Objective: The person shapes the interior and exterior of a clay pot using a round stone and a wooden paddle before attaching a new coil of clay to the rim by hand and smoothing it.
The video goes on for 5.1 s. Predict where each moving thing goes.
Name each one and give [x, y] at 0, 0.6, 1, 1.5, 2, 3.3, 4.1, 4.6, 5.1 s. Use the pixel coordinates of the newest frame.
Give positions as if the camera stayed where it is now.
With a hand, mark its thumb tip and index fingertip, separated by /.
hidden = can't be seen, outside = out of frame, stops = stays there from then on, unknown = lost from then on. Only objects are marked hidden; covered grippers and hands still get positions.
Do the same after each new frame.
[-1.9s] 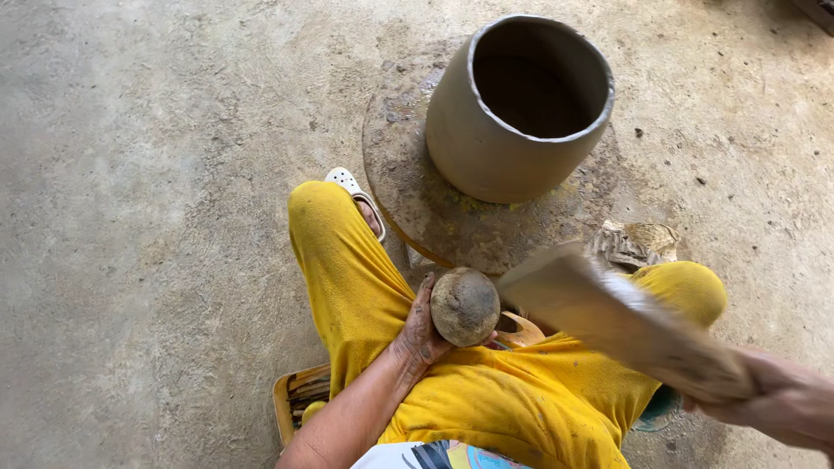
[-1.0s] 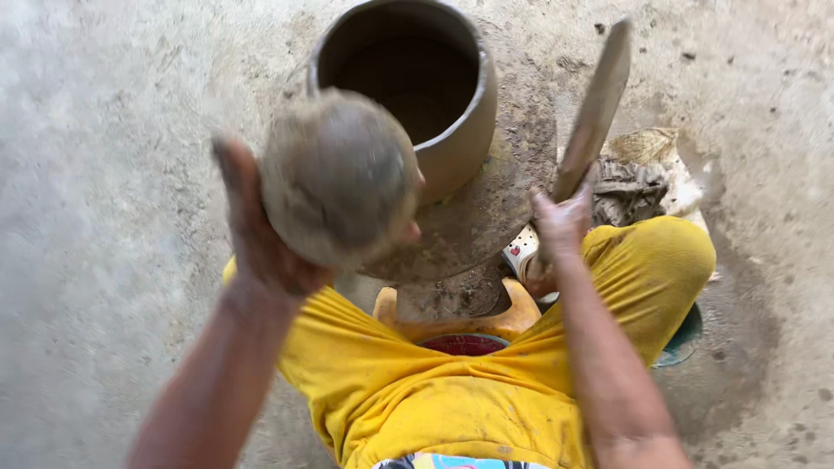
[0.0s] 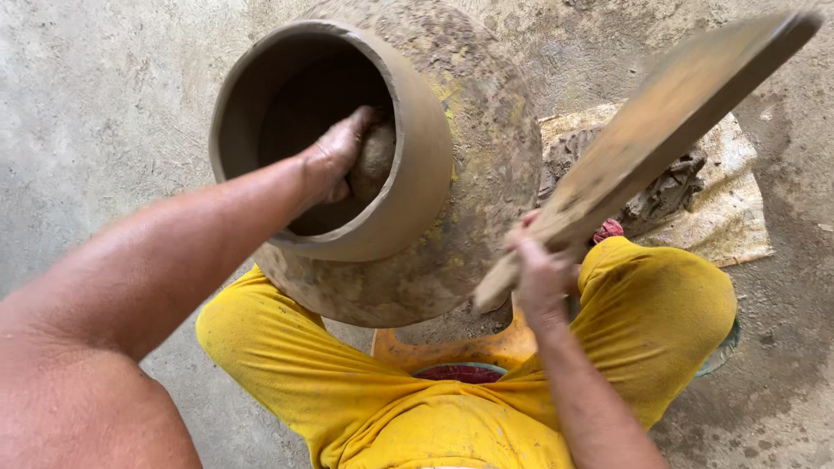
round stone: [373, 159] [377, 167] [373, 171] [388, 171] [391, 172] [377, 172] [390, 165] [389, 161] [376, 173]
wooden paddle: [645, 150] [540, 155] [613, 139] [460, 182] [463, 172] [494, 155] [454, 167] [481, 157] [605, 120]
round pottery turntable: [391, 163] [385, 164] [385, 166] [383, 166] [377, 164] stops
left hand: [382, 110]/[407, 136] [393, 114]/[404, 143] [384, 122]/[394, 157] [400, 112]/[423, 142] [409, 112]/[431, 145] [389, 122]/[399, 137] [395, 113]/[420, 133] [392, 102]/[417, 123] [380, 126]/[399, 153]
right hand: [511, 237]/[526, 223] [480, 264]/[484, 243] [508, 245]/[512, 229] [481, 257]/[508, 208] [447, 269]/[481, 185] [474, 268]/[497, 194] [448, 260]/[471, 170] [478, 265]/[499, 212] [502, 236]/[512, 211]

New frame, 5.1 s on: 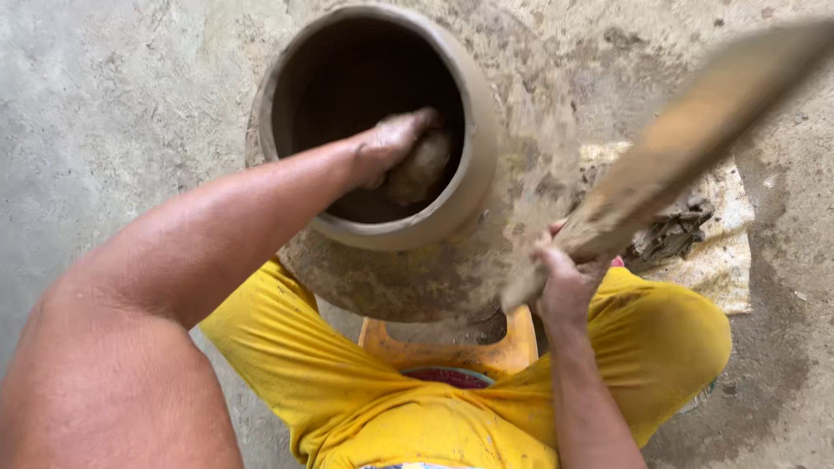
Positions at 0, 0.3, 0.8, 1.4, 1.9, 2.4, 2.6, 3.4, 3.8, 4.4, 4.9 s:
round stone: [420, 167] [427, 169] [431, 161] [442, 163] [434, 169] [437, 169] [445, 162] [443, 153] [441, 156] [431, 145] [435, 147]
wooden paddle: [658, 156] [584, 164] [534, 151] [521, 181] [557, 167] [589, 191] [512, 178] [510, 181] [505, 171] [585, 138] [503, 171]
round pottery turntable: [412, 158] [407, 158] [407, 158] [411, 157] [410, 158] [414, 162] [415, 156] [417, 150] [431, 157] [427, 155] [417, 147]
left hand: [435, 121]/[445, 151] [450, 124]/[455, 148] [457, 114]/[463, 136] [461, 113]/[471, 138] [465, 125]/[477, 154] [457, 123]/[465, 146] [470, 118]/[486, 146] [462, 102]/[473, 131] [459, 104]/[479, 130] [442, 95]/[459, 120] [456, 95]/[477, 126]
right hand: [531, 250]/[545, 228] [512, 271]/[548, 215] [508, 257]/[529, 211] [487, 272]/[511, 227] [511, 274]/[560, 212] [489, 268]/[530, 233] [476, 274]/[521, 204] [497, 265]/[506, 236] [511, 270]/[546, 207] [533, 256]/[573, 187] [497, 266]/[532, 204]

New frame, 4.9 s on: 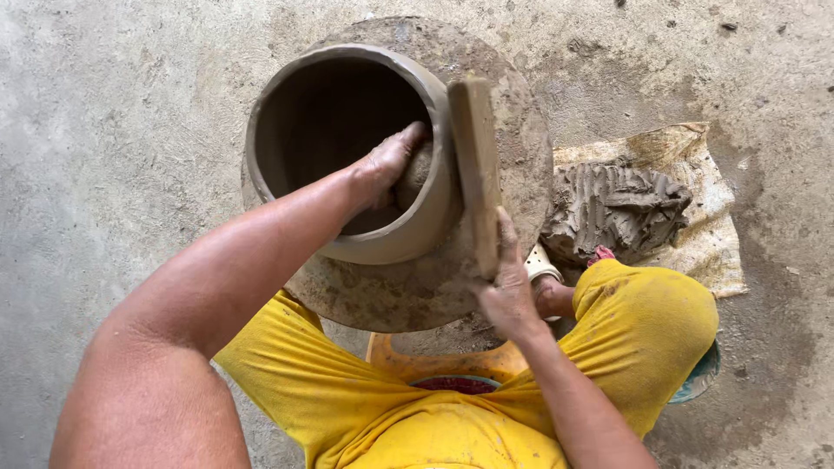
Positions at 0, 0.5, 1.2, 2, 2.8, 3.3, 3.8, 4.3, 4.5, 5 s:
round stone: [414, 173] [409, 179] [420, 170] [420, 170] [415, 189] [418, 177] [427, 177] [421, 160] [423, 154] [417, 183]
wooden paddle: [478, 189] [564, 176] [481, 188] [498, 176] [536, 178] [540, 142] [493, 195] [504, 167] [488, 198] [474, 190]
left hand: [428, 125]/[451, 151] [427, 137]/[445, 159] [426, 125]/[439, 141] [427, 120]/[439, 140] [427, 143]/[437, 163] [432, 127]/[438, 144] [435, 127]/[447, 143] [422, 105]/[441, 128] [418, 98]/[428, 114] [422, 135]/[436, 153]
right hand: [485, 278]/[507, 216] [492, 271]/[543, 221] [479, 267]/[490, 223] [506, 281]/[521, 215] [484, 266]/[533, 211] [506, 252]/[532, 187] [490, 279]/[521, 234] [490, 262]/[516, 199] [483, 289]/[512, 217] [467, 277]/[492, 202]

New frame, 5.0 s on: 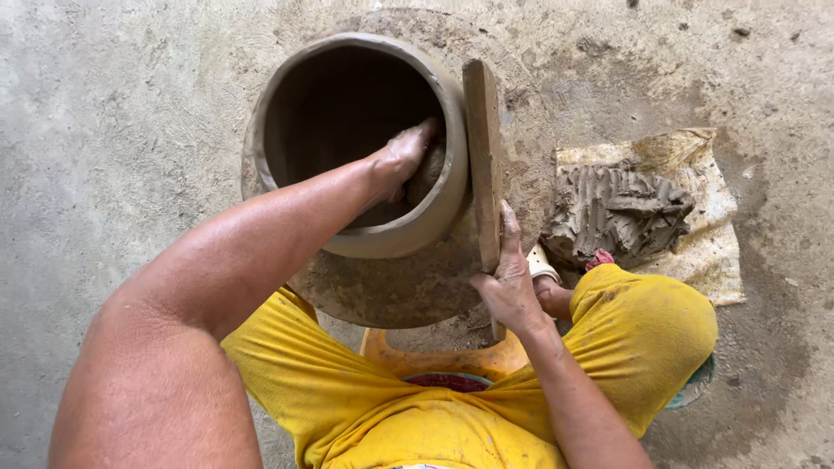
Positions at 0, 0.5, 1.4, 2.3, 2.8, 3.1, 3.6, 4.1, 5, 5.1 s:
round stone: [426, 173] [423, 173] [425, 159] [424, 155] [423, 171] [419, 170] [421, 169] [421, 174] [425, 172] [426, 169]
wooden paddle: [485, 182] [492, 175] [487, 150] [534, 180] [490, 171] [545, 135] [495, 185] [524, 168] [558, 150] [498, 180]
left hand: [434, 124]/[447, 144] [443, 122]/[457, 149] [440, 106]/[454, 139] [444, 101]/[455, 135] [444, 121]/[455, 144] [440, 118]/[448, 137] [444, 104]/[456, 132] [443, 124]/[453, 152] [446, 117]/[457, 150] [453, 113]/[464, 148]
right hand: [474, 270]/[503, 195] [491, 273]/[516, 212] [496, 255]/[517, 181] [493, 264]/[547, 200] [481, 267]/[502, 197] [525, 245]/[554, 184] [497, 280]/[522, 206] [499, 262]/[509, 220] [508, 249]/[526, 208] [497, 270]/[526, 198]

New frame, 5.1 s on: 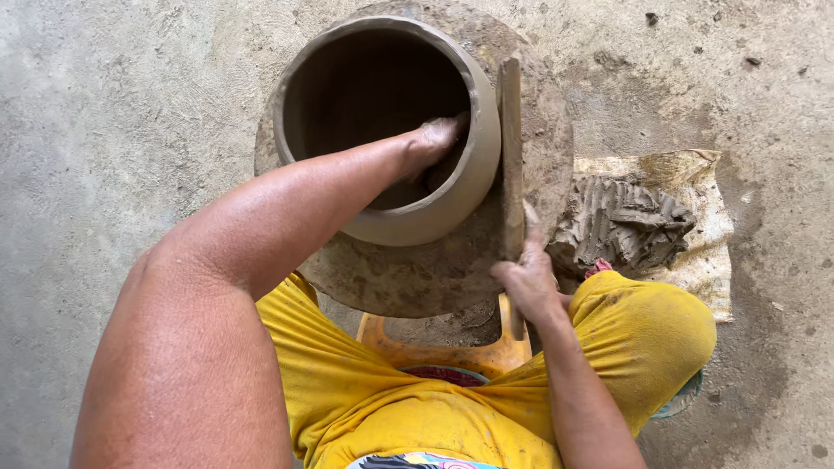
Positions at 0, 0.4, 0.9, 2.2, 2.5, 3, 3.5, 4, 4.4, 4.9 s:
round stone: [443, 164] [441, 165] [449, 160] [439, 181] [442, 171] [443, 185] [441, 185] [449, 174] [449, 169] [456, 153]
wooden paddle: [513, 182] [508, 178] [512, 174] [509, 201] [516, 174] [562, 189] [507, 196] [511, 190] [517, 189] [518, 174]
left hand: [478, 111]/[482, 147] [470, 118]/[482, 150] [467, 113]/[477, 142] [471, 135]/[475, 156] [473, 117]/[483, 144] [474, 136]/[482, 159] [469, 137]/[476, 161] [482, 123]/[484, 150] [483, 123]/[486, 156] [478, 102]/[486, 127]
right hand: [503, 271]/[539, 203] [494, 271]/[526, 206] [503, 257]/[526, 213] [484, 278]/[535, 229] [497, 273]/[533, 206] [491, 269]/[522, 230] [467, 280]/[516, 222] [474, 267]/[526, 197] [484, 270]/[528, 208] [493, 266]/[537, 203]

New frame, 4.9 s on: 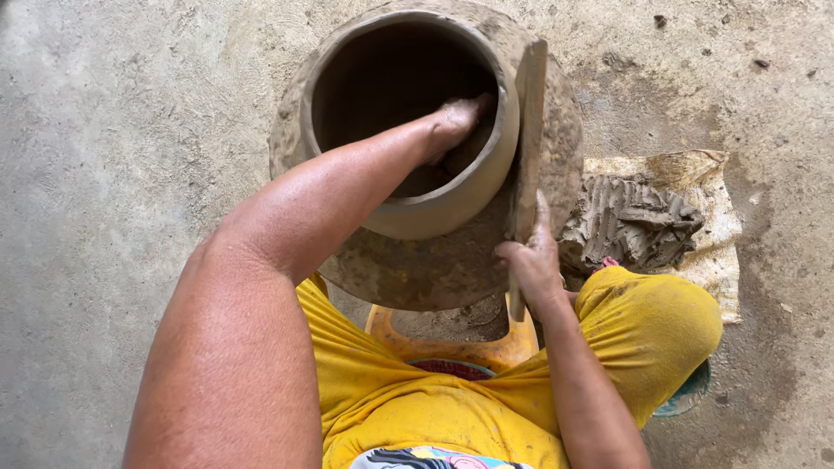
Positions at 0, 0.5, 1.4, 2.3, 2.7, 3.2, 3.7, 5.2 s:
round stone: [467, 147] [453, 157] [450, 162] [450, 160] [452, 151] [450, 158] [456, 155] [445, 165]
wooden paddle: [528, 169] [563, 178] [530, 181] [514, 188] [573, 154] [517, 189] [572, 169] [551, 170]
left hand: [490, 96]/[497, 122] [492, 110]/[496, 140] [492, 113]/[494, 143] [479, 116]/[484, 141] [482, 100]/[479, 127] [488, 108]/[490, 139] [485, 99]/[492, 136] [471, 111]/[478, 139]
right hand: [501, 260]/[546, 199] [494, 255]/[525, 218] [506, 269]/[540, 207] [484, 263]/[530, 206] [515, 243]/[572, 190] [508, 271]/[550, 212] [512, 255]/[546, 205] [517, 265]/[552, 201]

